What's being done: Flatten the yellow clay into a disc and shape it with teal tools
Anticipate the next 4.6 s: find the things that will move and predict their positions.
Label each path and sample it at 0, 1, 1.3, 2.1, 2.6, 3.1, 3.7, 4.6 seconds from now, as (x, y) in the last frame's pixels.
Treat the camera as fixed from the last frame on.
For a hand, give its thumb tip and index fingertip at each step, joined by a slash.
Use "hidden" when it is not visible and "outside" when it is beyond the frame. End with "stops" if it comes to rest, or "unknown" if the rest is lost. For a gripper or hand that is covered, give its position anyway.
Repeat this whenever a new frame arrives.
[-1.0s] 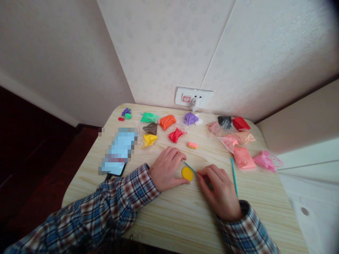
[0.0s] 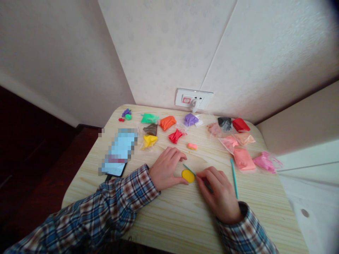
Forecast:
left hand: (190, 187)/(186, 161) (190, 186)/(189, 155) stops

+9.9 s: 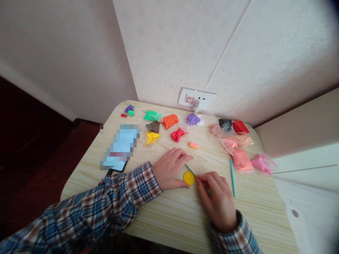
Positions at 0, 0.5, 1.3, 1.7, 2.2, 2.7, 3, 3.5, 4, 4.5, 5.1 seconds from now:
left hand: (191, 190)/(193, 159) (193, 190)/(194, 159) (193, 189)/(194, 156) (190, 186)/(193, 155) (190, 186)/(193, 155) (191, 188)/(193, 155) (192, 187)/(193, 155) (190, 186)/(192, 156) (191, 186)/(192, 155) (190, 184)/(192, 155) (191, 188)/(193, 154)

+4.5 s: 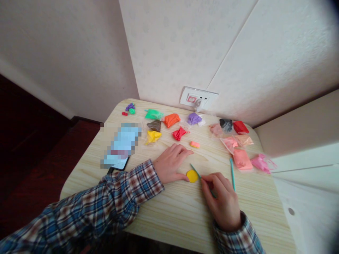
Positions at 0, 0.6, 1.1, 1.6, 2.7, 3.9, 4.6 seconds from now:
teal sculpting tool: (200, 176) (195, 171) (198, 171) (195, 168) (189, 166) stops
right hand: (202, 180)/(200, 181) (199, 176)/(197, 178) (202, 173)/(199, 173) (198, 171)/(196, 169) (197, 170)/(192, 167) stops

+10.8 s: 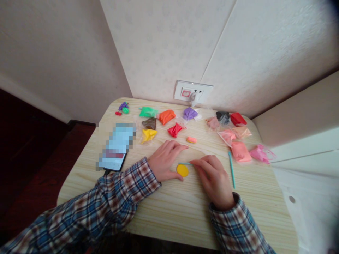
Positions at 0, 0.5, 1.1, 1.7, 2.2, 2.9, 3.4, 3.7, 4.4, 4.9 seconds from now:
teal sculpting tool: (189, 164) (187, 164) (184, 163) (190, 162) (190, 164) (186, 164) (187, 164) (183, 164) (186, 164) (182, 163)

